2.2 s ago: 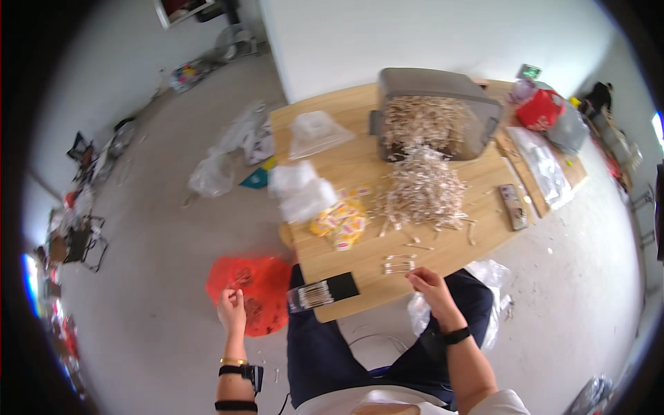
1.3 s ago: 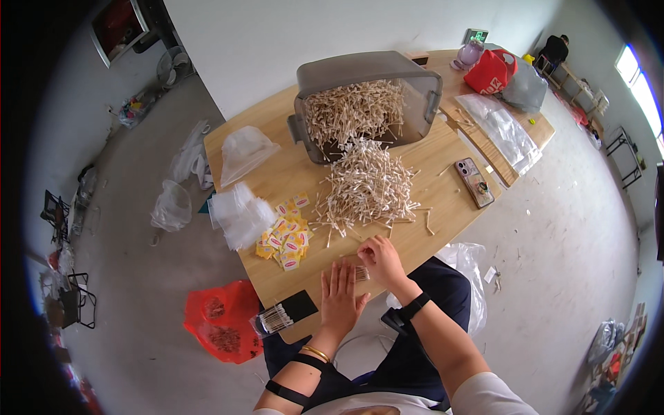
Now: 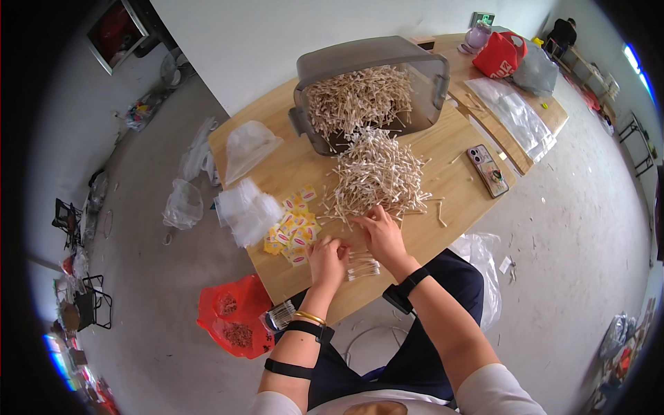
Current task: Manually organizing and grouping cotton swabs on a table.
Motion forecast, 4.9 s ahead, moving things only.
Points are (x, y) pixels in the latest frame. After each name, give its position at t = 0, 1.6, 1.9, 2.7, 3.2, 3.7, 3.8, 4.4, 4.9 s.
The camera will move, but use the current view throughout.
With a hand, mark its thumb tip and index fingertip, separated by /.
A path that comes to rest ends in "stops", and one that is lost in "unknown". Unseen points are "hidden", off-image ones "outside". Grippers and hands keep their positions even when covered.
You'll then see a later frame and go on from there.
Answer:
left hand: (346, 249)/(346, 247) (377, 275)/(358, 244) (380, 275)/(359, 243) (381, 281)/(361, 246) (385, 283)/(366, 247) (385, 283)/(364, 246) (382, 279)/(361, 244) (360, 281)/(332, 250) (364, 277)/(336, 249)
right hand: (369, 231)/(359, 220) (381, 233)/(377, 230) (394, 245)/(390, 237) (391, 254)/(386, 236) (389, 255)/(385, 238) (389, 256)/(385, 238) (390, 256)/(385, 238) (367, 281)/(381, 238) (366, 271)/(370, 236)

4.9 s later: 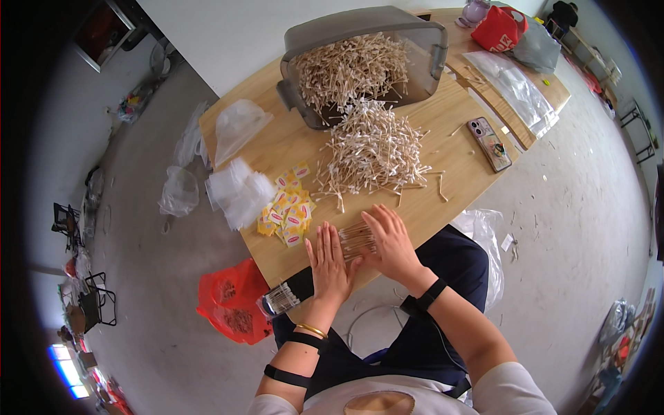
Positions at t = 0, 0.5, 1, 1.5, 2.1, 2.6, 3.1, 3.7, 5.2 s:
left hand: (362, 256)/(331, 227) (374, 264)/(354, 232) (366, 265)/(342, 231) (365, 266)/(341, 235) (344, 245)/(338, 243) (344, 248)/(340, 248) (348, 254)/(345, 250) (347, 252)/(347, 252) (342, 262)/(339, 262)
right hand: (363, 250)/(367, 212) (375, 211)/(376, 208) (375, 253)/(374, 226) (362, 266)/(365, 228) (382, 245)/(381, 236) (373, 240)/(375, 232) (366, 244)/(367, 241) (369, 244)/(362, 248) (363, 251)/(367, 249)

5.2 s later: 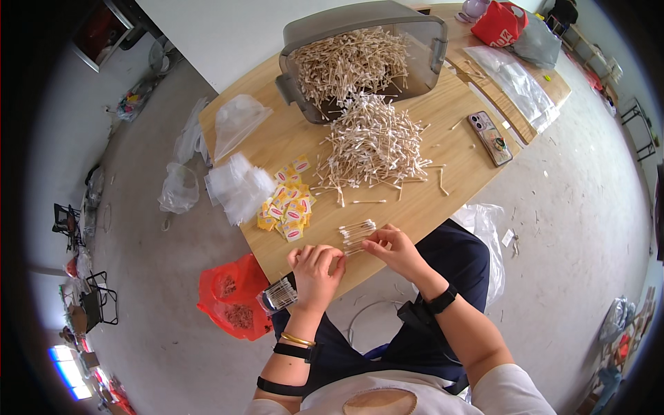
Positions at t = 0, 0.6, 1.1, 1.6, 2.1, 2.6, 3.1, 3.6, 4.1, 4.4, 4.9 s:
left hand: (342, 257)/(339, 256) (356, 257)/(351, 260) (353, 252)/(350, 255) (338, 248)/(335, 250) (334, 248)/(331, 249) (356, 240)/(351, 239) (354, 245)/(353, 247) (350, 253)/(353, 255) (352, 260)/(356, 261) (346, 253)/(348, 252) (349, 251)/(341, 234)
right hand: (363, 245)/(367, 243) (364, 257)/(370, 252) (367, 250)/(372, 245) (375, 235)/(377, 231) (371, 232)/(372, 229) (393, 227)/(396, 225) (375, 247)/(379, 244) (368, 259)/(368, 254) (369, 265)/(368, 262) (373, 234)/(376, 231) (386, 219)/(381, 212)

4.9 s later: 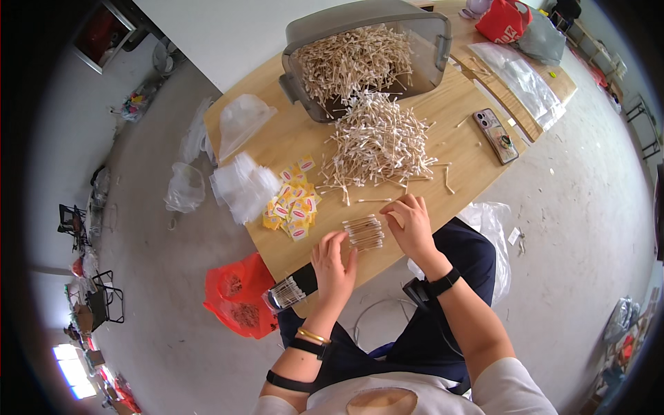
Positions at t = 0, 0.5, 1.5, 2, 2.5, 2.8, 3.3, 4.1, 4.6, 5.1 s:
small bunch of cotton swabs: (364, 233) (370, 234) (357, 237) (368, 236) (354, 240) (348, 243) (314, 275) (292, 288) stops
left hand: (353, 250)/(346, 234) (366, 247)/(355, 222) (368, 254)/(336, 222) (374, 255)/(355, 219) unknown
right hand: (391, 218)/(386, 211) (398, 247)/(394, 228) (360, 259)/(370, 214) (369, 260)/(383, 215) (359, 257)/(363, 220) (355, 258)/(359, 220) (328, 284)/(320, 252) (307, 302)/(297, 266) (313, 298)/(307, 257) (304, 304)/(297, 267)

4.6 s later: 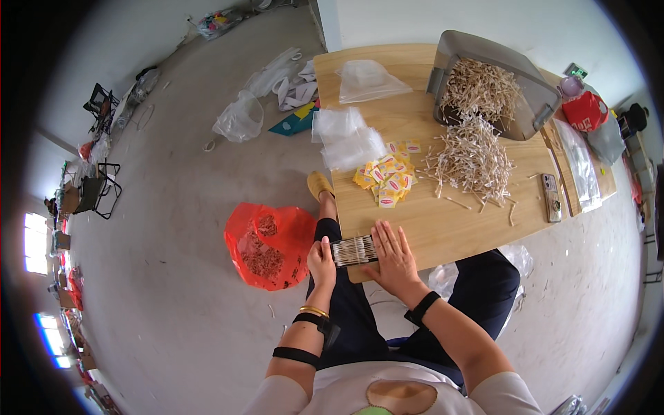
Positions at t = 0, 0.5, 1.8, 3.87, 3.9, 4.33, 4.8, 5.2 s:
left hand: (324, 236)/(325, 253) (319, 236)/(323, 245) (415, 260)/(416, 236) (413, 252)/(415, 250) (413, 252)/(415, 251) (413, 253)/(413, 252) (413, 251)/(411, 251) (404, 245)/(401, 241)
right hand: (362, 268)/(376, 227) (351, 270)/(362, 232) (444, 220)/(446, 213) (433, 256)/(432, 252) (433, 256)/(432, 252) (428, 256)/(431, 253) (424, 257)/(428, 255) (431, 230)/(437, 223)

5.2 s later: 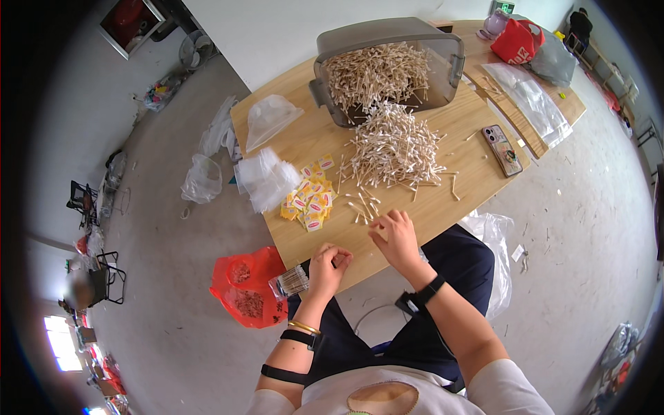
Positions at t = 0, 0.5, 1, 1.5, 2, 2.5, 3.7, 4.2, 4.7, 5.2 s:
single cotton swab: hidden hidden (354, 259) (336, 250) (354, 244) (297, 271) (330, 254) (332, 254) hidden hidden
single cotton swab: hidden hidden hidden hidden hidden (377, 210) (344, 251) (346, 251) (355, 247) (356, 227)
left hand: (351, 258)/(346, 255) (345, 247)/(338, 235) (354, 264)/(348, 261) (340, 255)/(336, 244) (349, 243)/(351, 243) (288, 260)/(295, 257) (341, 251)/(338, 255) (343, 251)/(340, 256) (314, 262)/(324, 264) (200, 300)/(207, 300)
right hand: (371, 235)/(375, 226) (370, 214)/(374, 211) (358, 260)/(360, 257) (373, 215)/(377, 214) (359, 245)/(362, 240) (375, 217)/(380, 211) (347, 257)/(350, 257) (349, 256)/(353, 257) (363, 247)/(364, 246) (379, 231)/(376, 226)

